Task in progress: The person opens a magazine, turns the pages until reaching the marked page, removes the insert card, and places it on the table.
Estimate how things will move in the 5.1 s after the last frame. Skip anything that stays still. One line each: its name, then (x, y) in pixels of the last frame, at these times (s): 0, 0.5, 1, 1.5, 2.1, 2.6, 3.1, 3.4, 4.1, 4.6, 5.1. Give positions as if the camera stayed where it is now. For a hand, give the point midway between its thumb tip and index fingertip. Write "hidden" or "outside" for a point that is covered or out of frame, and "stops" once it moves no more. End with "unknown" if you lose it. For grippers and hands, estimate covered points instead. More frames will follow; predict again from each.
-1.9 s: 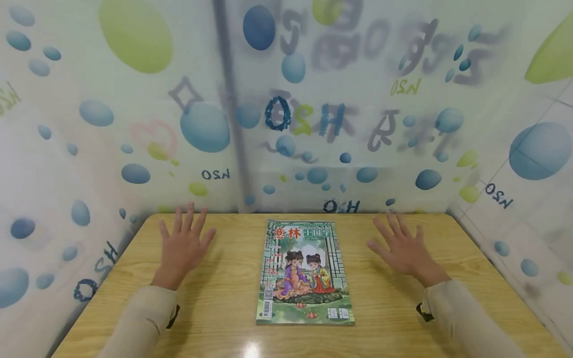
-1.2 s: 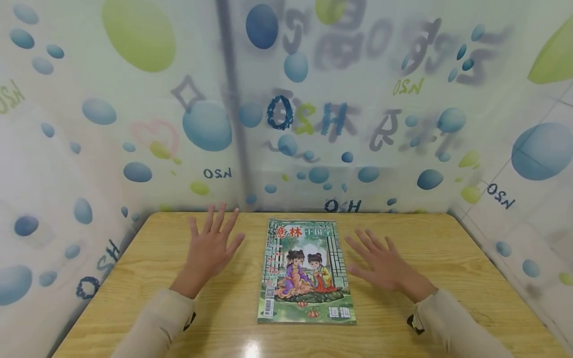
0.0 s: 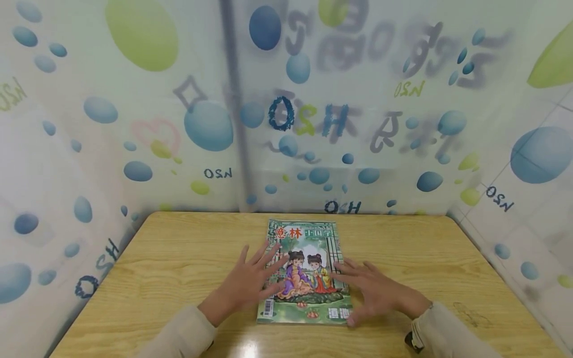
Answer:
colorful illustrated magazine: (305, 271) (305, 271) (305, 271) (304, 271) (304, 271) (304, 271) (304, 270) (304, 269) (303, 268) (295, 267) (285, 266)
left hand: (281, 271) (288, 290) (297, 305) (301, 309) (300, 304) (300, 294) (301, 287) (299, 290) (282, 270) (277, 267) (268, 275)

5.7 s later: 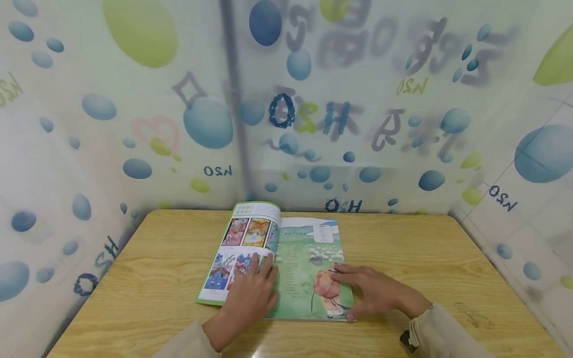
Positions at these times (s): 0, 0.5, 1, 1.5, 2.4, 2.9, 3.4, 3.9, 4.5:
left hand: (272, 280) (270, 279) (270, 279) (278, 287) (278, 287) (284, 272) (288, 280) (282, 285) (278, 283)

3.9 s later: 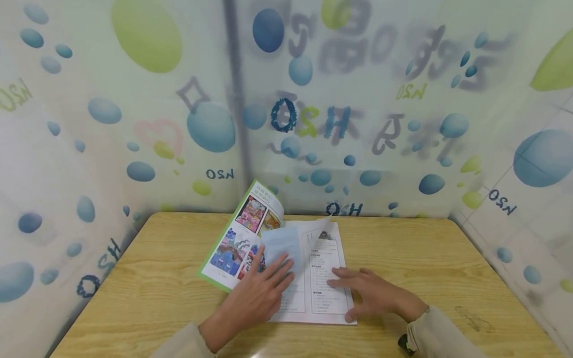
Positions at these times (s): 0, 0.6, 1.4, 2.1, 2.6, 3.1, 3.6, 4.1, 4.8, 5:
left hand: (283, 287) (280, 285) (270, 286) (271, 287) (270, 288) (271, 287) (279, 294) (277, 298) (279, 286) (283, 280)

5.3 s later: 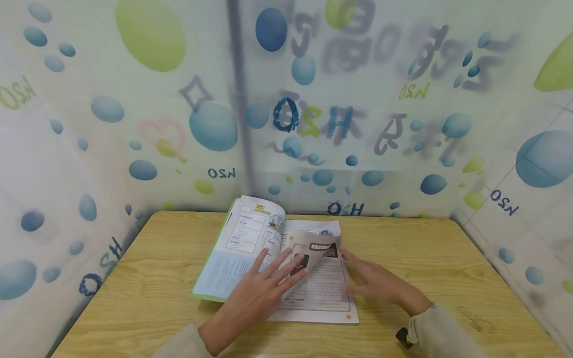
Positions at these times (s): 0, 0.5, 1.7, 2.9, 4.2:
left hand: (289, 283) (283, 288) (274, 287) (272, 286) (282, 285)
right hand: (336, 268) (332, 297) (332, 298) (331, 296) (338, 262)

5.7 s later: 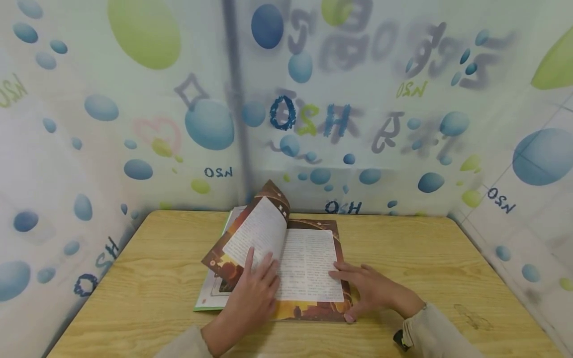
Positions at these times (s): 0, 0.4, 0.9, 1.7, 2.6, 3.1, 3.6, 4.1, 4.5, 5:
left hand: (271, 287) (271, 287) (271, 286) (280, 289) (289, 276) (285, 280) (279, 289) (272, 289) stops
right hand: (332, 294) (332, 294) (332, 294) (325, 281) (336, 248) (327, 285) (328, 295) stops

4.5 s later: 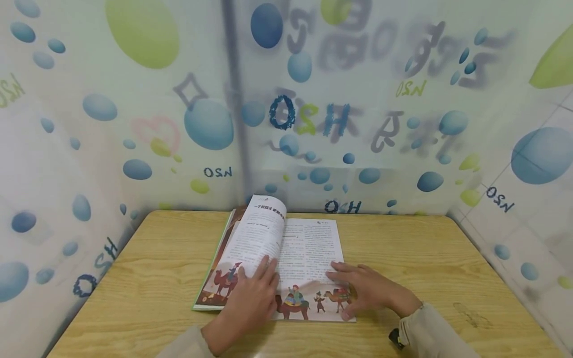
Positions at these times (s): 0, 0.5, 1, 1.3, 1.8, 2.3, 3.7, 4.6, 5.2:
left hand: (270, 286) (270, 286) (278, 288) (284, 294) (282, 287) (291, 281) (277, 286) (271, 284) (268, 283)
right hand: (328, 294) (328, 293) (326, 289) (324, 283) (327, 276) (340, 264) (329, 292) stops

